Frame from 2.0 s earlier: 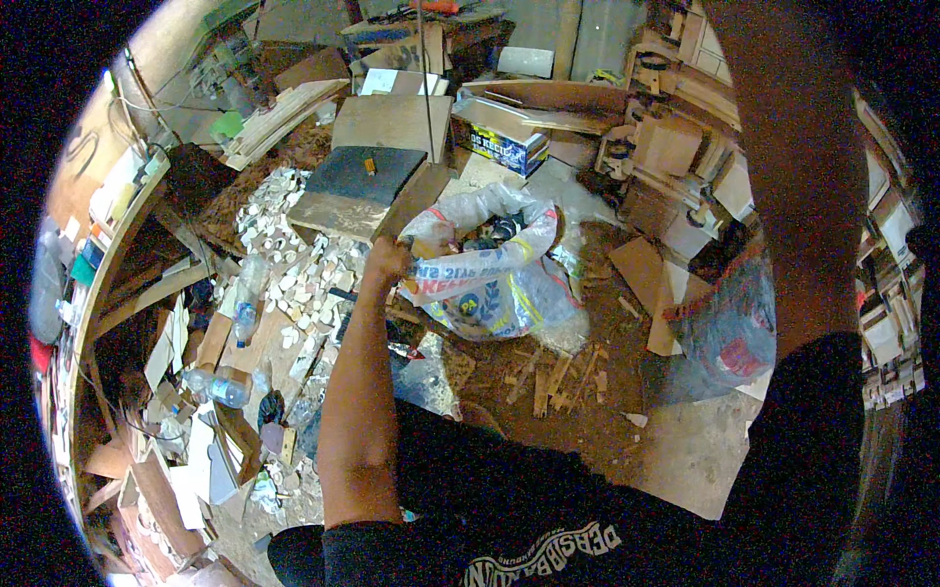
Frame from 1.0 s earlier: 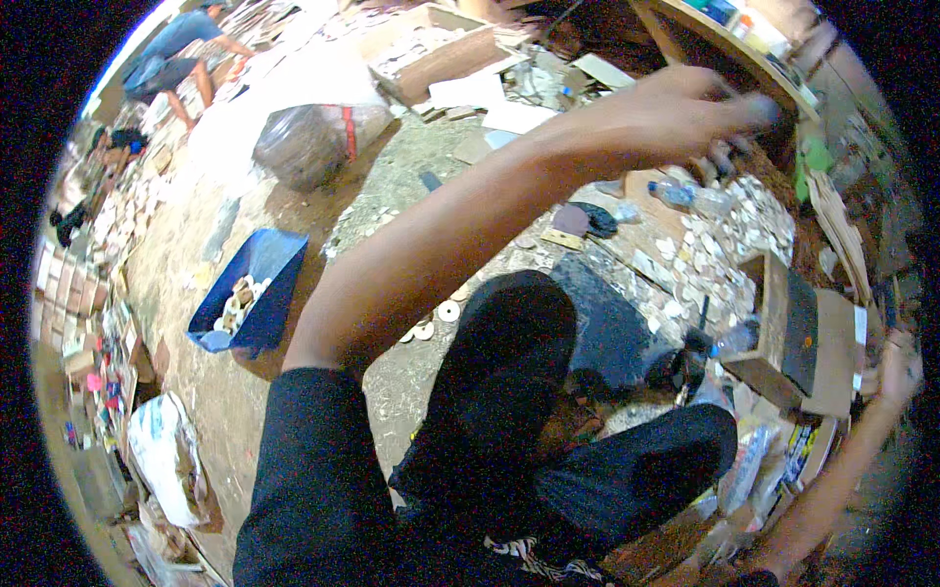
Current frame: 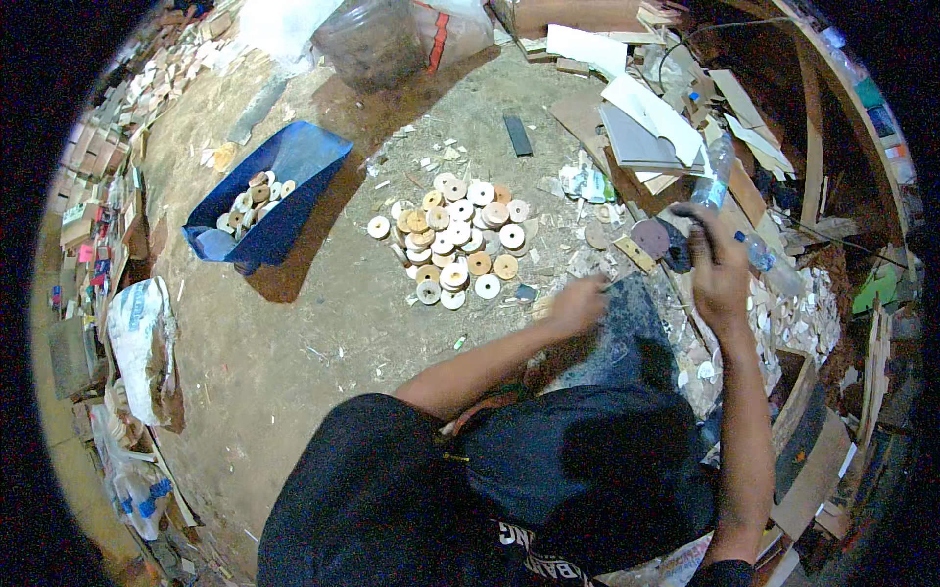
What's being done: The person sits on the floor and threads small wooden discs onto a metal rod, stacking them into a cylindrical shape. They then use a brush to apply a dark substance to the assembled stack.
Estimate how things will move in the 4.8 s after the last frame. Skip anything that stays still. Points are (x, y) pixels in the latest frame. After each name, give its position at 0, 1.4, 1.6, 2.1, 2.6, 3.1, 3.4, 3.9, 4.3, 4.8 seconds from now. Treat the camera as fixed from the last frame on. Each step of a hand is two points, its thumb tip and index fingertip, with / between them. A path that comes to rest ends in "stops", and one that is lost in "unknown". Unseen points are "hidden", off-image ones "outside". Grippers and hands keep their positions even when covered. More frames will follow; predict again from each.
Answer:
thin metal rod with dark handle: (687, 183) (694, 199) (695, 198) (699, 201) (700, 202) (695, 202) (693, 202) (679, 193) (559, 255) (558, 257)
stack of wooden discs: hidden (429, 275) (431, 275) (431, 275) (430, 258) (431, 257) (429, 256) (420, 243) (449, 228) (464, 236)
left hand: (597, 301)/(603, 287) (449, 294)/(443, 272) (444, 298)/(442, 278) (446, 302)/(445, 282) (447, 283)/(444, 256) (443, 278)/(445, 263) (441, 276)/(442, 266) (435, 263)/(436, 249) (434, 229)/(450, 200) (449, 239)/(468, 205)
right hand: (688, 234)/(679, 209) (727, 256)/(719, 238) (723, 256)/(712, 240) (724, 253)/(716, 247) (721, 258)/(716, 253) (715, 261)/(713, 257) (714, 261)/(714, 258) (706, 274)/(703, 234) (626, 299)/(593, 262) (627, 298)/(597, 265)

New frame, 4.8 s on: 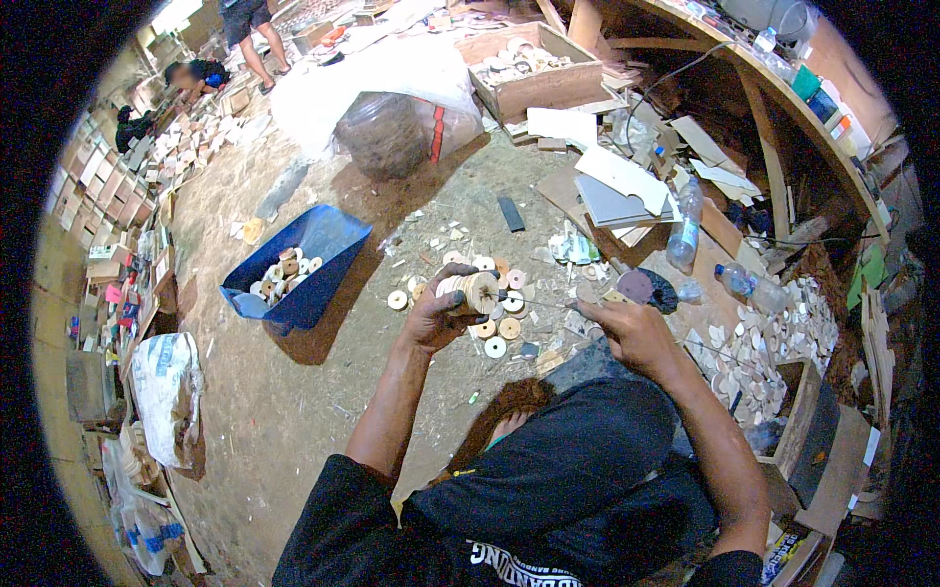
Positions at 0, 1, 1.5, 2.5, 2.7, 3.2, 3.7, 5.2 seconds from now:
thin metal rod with dark handle: (546, 304) (559, 297) (594, 283) (612, 186) (639, 209) (661, 247) (699, 210) (728, 221)
stack of wooden discs: (470, 292) (519, 288) (560, 261) (603, 221) (655, 245) hidden hidden hidden
stack of wooden discs: hidden hidden hidden hidden hidden hidden (510, 326) (503, 290)
left hand: (458, 293)/(471, 268) (501, 242)/(525, 250) (523, 239)/(550, 229) (609, 195)/(602, 175) (618, 195)/(614, 182) (618, 199)/(615, 186) (515, 330)/(511, 324) (515, 313)/(507, 299)
right hand: (609, 330)/(578, 305) (611, 326)/(587, 302) (616, 300)/(613, 288) (613, 231)/(623, 193) (634, 248)/(642, 225) (660, 300)/(663, 275) (719, 254)/(712, 230) (740, 279)/(746, 253)

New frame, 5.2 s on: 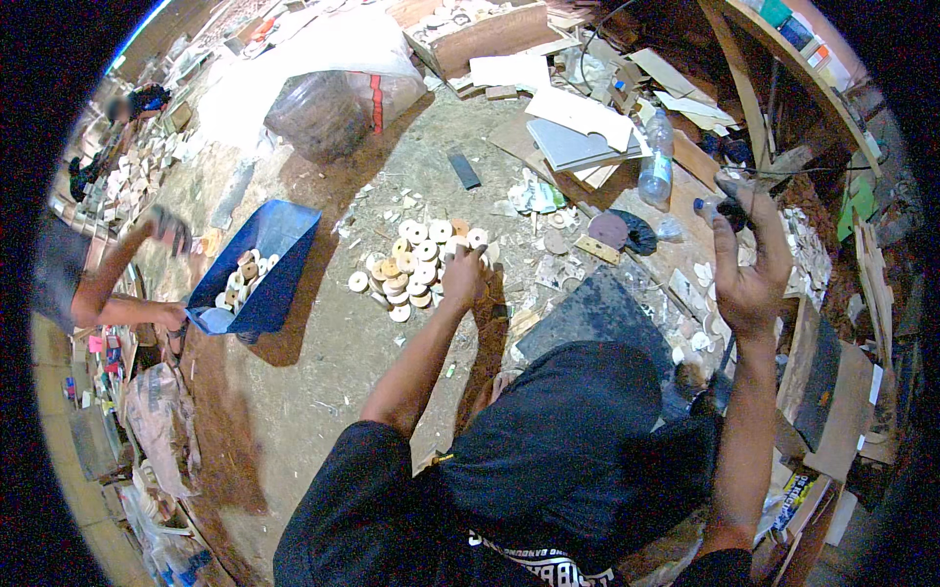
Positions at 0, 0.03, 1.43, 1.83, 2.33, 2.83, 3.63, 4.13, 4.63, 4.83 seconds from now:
thin metal rod with dark handle: (702, 150) (703, 147) (712, 131) (614, 190) (499, 274) (487, 282) (495, 272) (494, 271) (481, 258) (476, 264)
stack of wooden discs: (467, 252) (468, 251) (475, 287) (437, 278) (392, 271) (390, 278) (397, 261) (398, 254) stops
left hand: (482, 275)/(472, 260) (486, 272)/(478, 258) (483, 303)/(486, 288) (448, 273)/(450, 261) (366, 270)/(386, 244) (403, 283)/(410, 261) (410, 248)/(414, 242) (406, 235)/(410, 239) stops
right hand: (724, 218)/(728, 187) (721, 217)/(725, 184) (700, 219)/(697, 188) (678, 255)/(647, 215) (557, 293)/(525, 275) (538, 316)/(518, 298) (550, 304)/(520, 280) (546, 293)/(524, 280) (520, 276)/(506, 258) (518, 272)/(501, 261)

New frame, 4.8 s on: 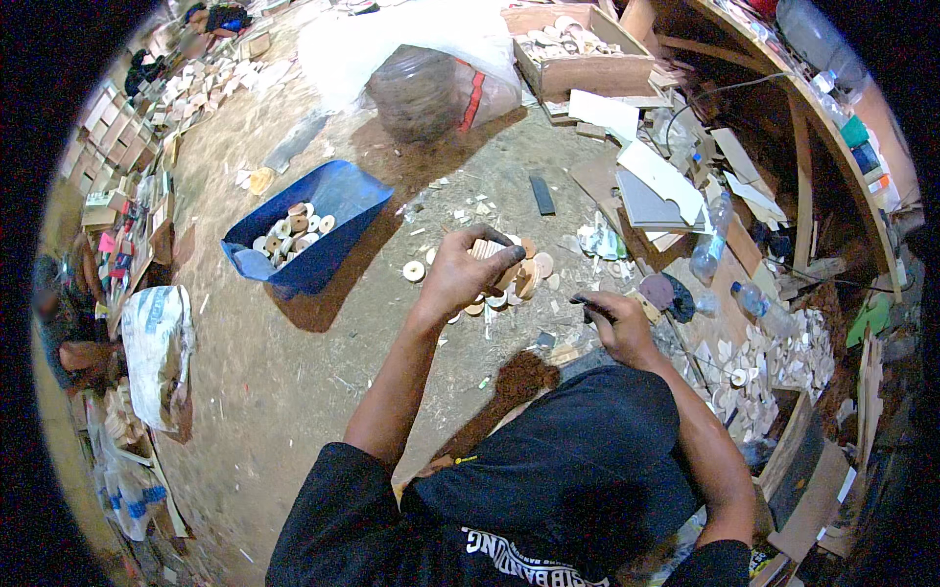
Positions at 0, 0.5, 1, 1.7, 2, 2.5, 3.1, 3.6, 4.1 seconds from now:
thin metal rod with dark handle: (555, 293) (555, 291) (574, 289) (584, 291) (586, 292) (604, 296) (602, 276) (637, 244) (712, 245)
blue plastic scoop bin: (305, 226) (305, 226) (305, 226) (305, 226) (305, 226) (305, 226) (305, 226) (305, 226) (322, 294)
stack of wooden discs: (499, 261) (507, 262) (539, 271) (549, 272) (550, 274) (581, 284) (596, 293) hidden hidden
left hand: (517, 251)/(509, 255) (532, 255)/(512, 254) (500, 236)/(515, 223) (496, 223)/(536, 230) (497, 224)/(535, 232) (556, 270)/(569, 247) (578, 270)/(595, 237) (436, 237)/(434, 218) (321, 354)/(323, 348)
right hand: (591, 313)/(579, 298) (592, 312)/(581, 299) (597, 305)/(589, 294) (609, 310)/(599, 293) (609, 311)/(599, 294) (614, 304)/(610, 298) (625, 313)/(614, 282) (639, 284)/(644, 266) (724, 276)/(716, 274)

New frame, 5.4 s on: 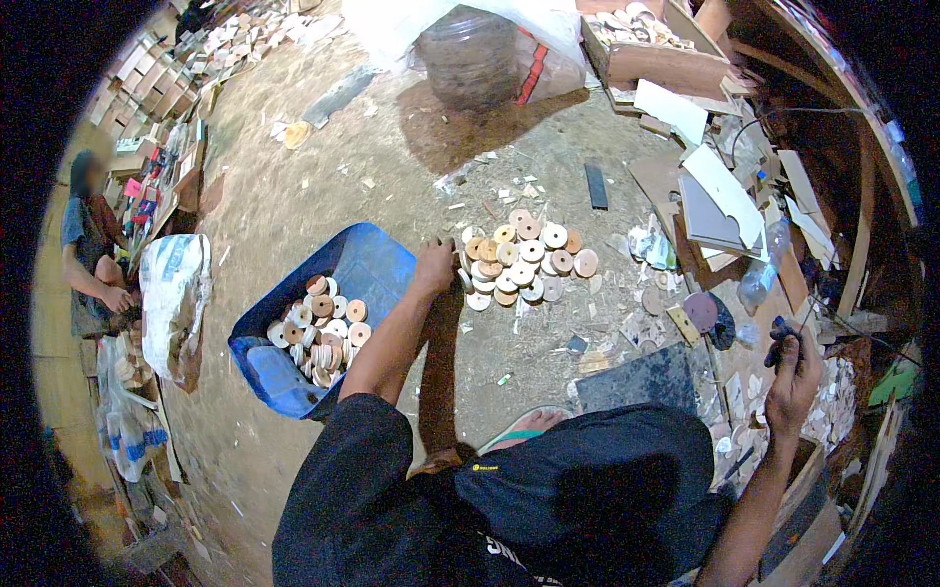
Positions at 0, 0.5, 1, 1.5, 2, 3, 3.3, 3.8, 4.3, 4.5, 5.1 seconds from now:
thin metal rod with dark handle: (805, 304) (783, 289) (779, 309) (774, 308) (757, 306) (760, 292) (750, 279) (736, 282) (628, 270) (620, 275) (618, 281)
stack of wooden discs: hidden (473, 259) (486, 247) (486, 259) (496, 272) (490, 268) (490, 268) (482, 280) (501, 249) (538, 233) (569, 238)
left hand: (453, 264)/(451, 247) (489, 274)/(478, 251) (508, 267)/(495, 243) (508, 281)/(499, 251) (511, 293)/(504, 264) (491, 293)/(498, 275) (492, 286)/(500, 269) (490, 290)/(485, 282) (501, 246)/(509, 231) (522, 228)/(544, 209) (586, 265)/(588, 231)
right hand: (790, 333)/(778, 328) (780, 331)/(768, 337) (781, 339)/(770, 336) (774, 333)/(763, 334) (762, 338)/(755, 339) (762, 341)/(756, 340) (756, 339)/(750, 342) (740, 328)/(753, 299) (675, 344)/(662, 289) (672, 344)/(651, 293) (666, 341)/(646, 299)

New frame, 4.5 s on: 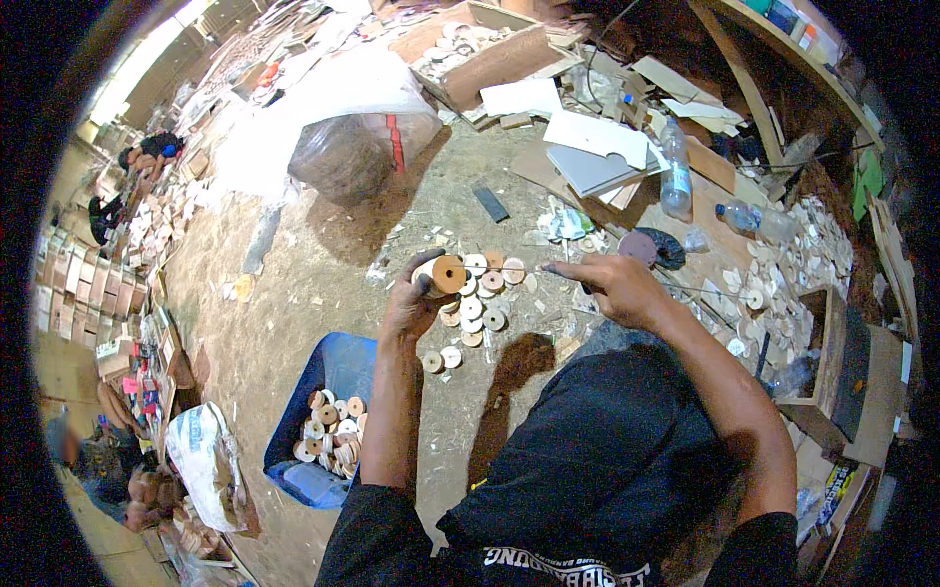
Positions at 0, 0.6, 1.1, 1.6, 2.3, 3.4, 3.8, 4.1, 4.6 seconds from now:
thin metal rod with dark handle: (517, 269) (521, 273) (522, 267) (522, 260) (533, 257) (545, 250) (538, 264) stops
stack of wooden discs: (439, 274) (456, 266) (458, 261) (468, 257) (534, 260) hidden hidden hidden hidden
small bunch of wooden discs: hidden hidden hidden hidden hidden (431, 346) (451, 341) (423, 290) (423, 284)
left hand: (420, 279)/(439, 253) (478, 278)/(469, 251) (448, 226)/(449, 233) (419, 217)/(451, 238) (489, 249)/(498, 241) (438, 355)/(434, 341) (458, 353)/(452, 338) (442, 301)/(429, 285) (431, 301)/(428, 284)
right hand: (598, 295)/(549, 266) (593, 295)/(551, 273) (592, 292)/(559, 268) (594, 286)/(559, 263) (596, 280)/(576, 252) (611, 288)/(591, 267) (612, 290)/(593, 271) (610, 292)/(590, 273) (608, 294)/(587, 276)

